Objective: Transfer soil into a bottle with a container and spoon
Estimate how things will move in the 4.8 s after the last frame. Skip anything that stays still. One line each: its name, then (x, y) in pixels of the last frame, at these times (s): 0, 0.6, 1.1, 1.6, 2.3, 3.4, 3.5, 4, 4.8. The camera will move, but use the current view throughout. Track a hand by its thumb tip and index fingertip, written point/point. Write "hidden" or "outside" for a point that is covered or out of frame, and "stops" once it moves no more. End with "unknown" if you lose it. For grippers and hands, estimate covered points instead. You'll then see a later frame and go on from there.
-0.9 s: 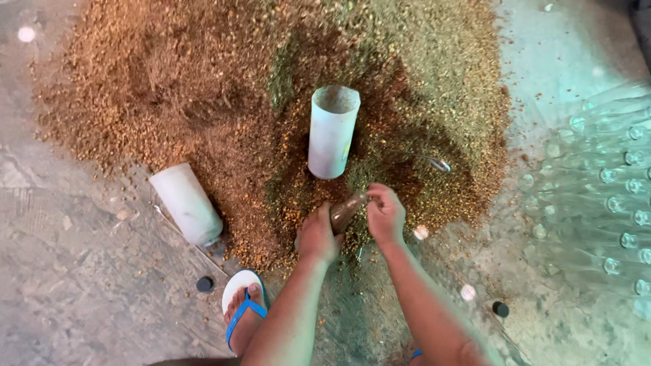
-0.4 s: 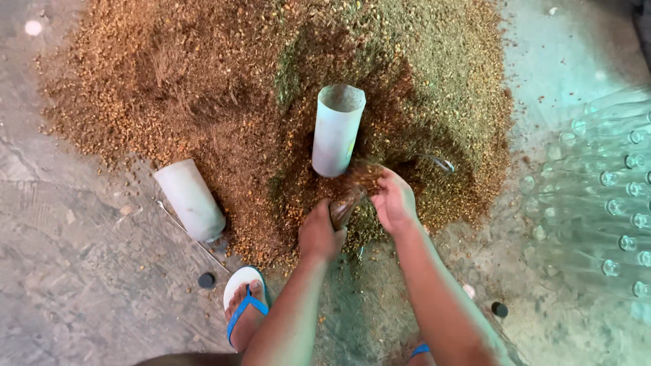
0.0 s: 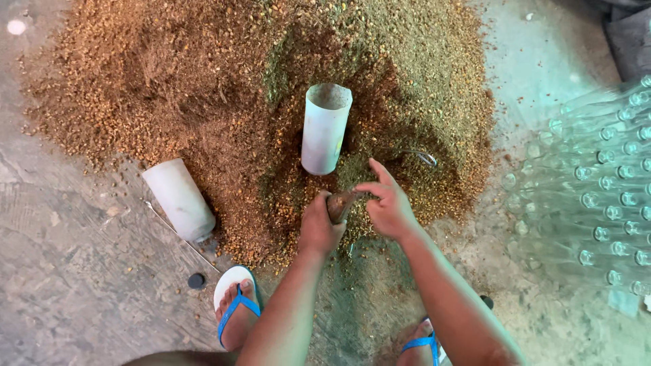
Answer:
soil-filled glass bottle: (342, 204) (361, 207) (527, 306) (520, 320) (526, 325) (527, 323) (534, 327) (516, 321) (548, 331)
left hand: (345, 223)/(330, 198) (362, 229)/(345, 184) (374, 280)/(375, 251) (385, 290)/(383, 260) (435, 312)/(436, 293) (461, 323)/(461, 304) (456, 319)/(456, 302) (462, 320)/(463, 302) (513, 346)/(523, 309)
right hand: (374, 205)/(355, 190) (352, 219)/(361, 199) (523, 300)/(535, 300) (523, 320)/(534, 317) (526, 314)/(526, 326) (531, 314)/(526, 328) (540, 318)/(536, 328) (513, 314)/(525, 315) (569, 347)/(588, 326)

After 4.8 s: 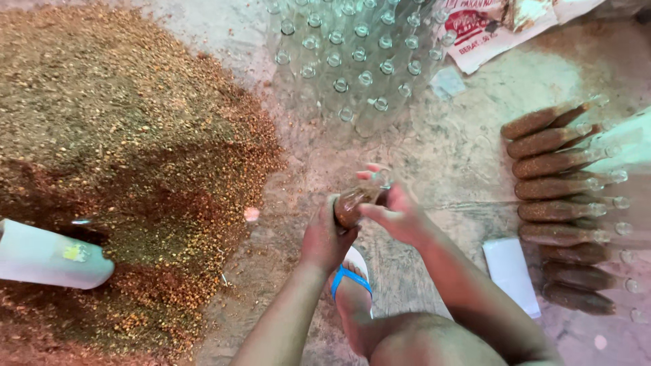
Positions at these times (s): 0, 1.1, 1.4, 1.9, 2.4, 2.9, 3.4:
soil-filled glass bottle: (359, 199) (365, 200) (376, 213) (454, 226) (599, 275) (561, 258) (563, 255)
left hand: (358, 230)/(339, 199) (347, 235)/(341, 211) (400, 232)/(385, 206) (466, 237)/(453, 215) (551, 296)/(551, 258) (487, 282)/(485, 265) (474, 284)/(466, 266)
right hand: (364, 203)/(368, 171) (360, 195)/(375, 184) (363, 218)/(380, 201) (451, 236)/(466, 217) (598, 275)/(619, 274) (563, 258)/(578, 252) (541, 278)/(550, 279)

